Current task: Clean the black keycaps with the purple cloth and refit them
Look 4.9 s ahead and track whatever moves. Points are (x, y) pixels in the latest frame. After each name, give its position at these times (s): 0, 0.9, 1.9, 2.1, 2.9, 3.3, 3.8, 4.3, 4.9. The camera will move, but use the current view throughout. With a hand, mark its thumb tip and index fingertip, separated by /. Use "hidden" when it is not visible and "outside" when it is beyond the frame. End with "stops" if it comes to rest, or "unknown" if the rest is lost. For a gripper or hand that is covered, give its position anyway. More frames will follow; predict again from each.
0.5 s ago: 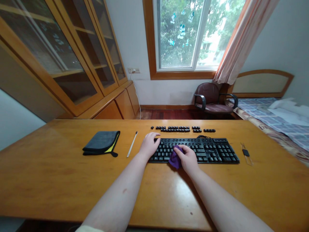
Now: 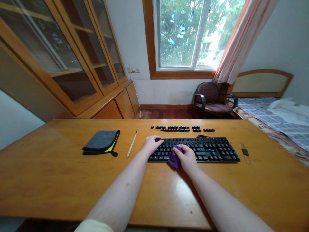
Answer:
black keycap: (161, 130) (161, 130) (162, 128) (166, 135) (170, 148) (172, 151) (172, 151) (171, 149) (170, 148)
left hand: (163, 141)/(161, 139) (161, 129)/(161, 127) (163, 131)/(163, 129) (166, 138)/(166, 135) (170, 152)/(169, 147) (171, 153)/(170, 150) (171, 153)/(171, 150) (171, 152)/(171, 147) (171, 151)/(170, 144)

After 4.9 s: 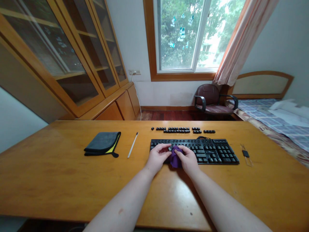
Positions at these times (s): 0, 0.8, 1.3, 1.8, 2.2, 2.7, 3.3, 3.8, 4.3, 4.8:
left hand: (171, 153)/(171, 146) (172, 154)/(172, 151) (173, 156)/(172, 150) (171, 153)/(170, 146) (170, 150)/(169, 145) (169, 149)/(169, 145) (169, 154)/(170, 149) (170, 157)/(174, 154) (172, 155)/(173, 150) (168, 150)/(170, 144)
right hand: (175, 150)/(174, 149) (173, 155)/(173, 152) (174, 153)/(174, 152) (178, 148)/(176, 148) (180, 148)/(176, 146) (182, 147)/(175, 147) (173, 154)/(172, 146) (172, 155)/(172, 154) (176, 149)/(174, 149) (176, 151)/(173, 148)

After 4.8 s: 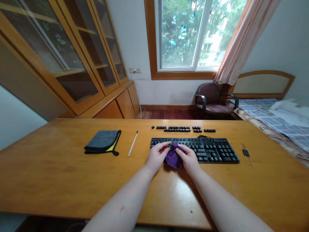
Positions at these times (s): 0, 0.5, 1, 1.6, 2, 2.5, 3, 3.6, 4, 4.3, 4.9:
black keycap: (170, 146) (170, 146) (170, 146) (171, 148) (164, 143) (162, 133) (165, 140) (166, 141) (165, 141) hidden hidden
left hand: (169, 148)/(171, 143) (169, 149)/(169, 142) (169, 149)/(169, 145) (170, 152)/(171, 142) (164, 146)/(164, 140) (162, 136)/(165, 133) (165, 142)/(168, 139) (166, 142)/(168, 141) (167, 143)/(167, 143) (166, 144)/(168, 144) (167, 146)/(167, 146)

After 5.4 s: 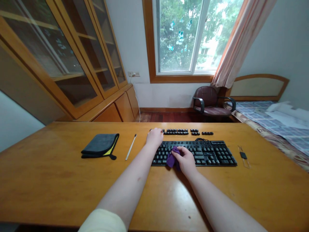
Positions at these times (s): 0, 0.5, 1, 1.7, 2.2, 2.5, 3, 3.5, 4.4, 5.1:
black keycap: (165, 133) (165, 133) (164, 130) (169, 152) (170, 152) (170, 154) (171, 153) (169, 150) stops
left hand: (162, 134)/(163, 133) (164, 135)/(164, 133) (164, 133)/(164, 129) (168, 153)/(168, 150) (169, 154)/(169, 151) (170, 155)/(169, 153) (171, 155)/(170, 152) (170, 154)/(167, 150) (171, 154)/(171, 149) (169, 152)/(169, 149)

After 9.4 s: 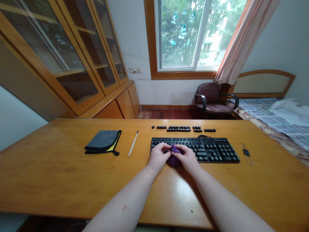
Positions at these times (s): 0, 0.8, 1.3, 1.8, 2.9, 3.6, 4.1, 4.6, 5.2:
purple cloth: (174, 157) (176, 158) (175, 157) (176, 157) (180, 153) stops
black keycap: (171, 150) (174, 150) (173, 147) (172, 147) (168, 139) (169, 140) (169, 141) hidden hidden
left hand: (171, 152)/(171, 149) (175, 154)/(173, 149) (173, 151)/(173, 144) (172, 151)/(171, 141) (168, 141)/(170, 138) (170, 141)/(171, 140) (170, 142)/(171, 141) (171, 143)/(171, 143) (171, 144)/(170, 145)
right hand: (173, 152)/(172, 148) (176, 147)/(175, 149) (176, 148)/(175, 148) (177, 147)/(176, 148) (183, 143)/(181, 144) stops

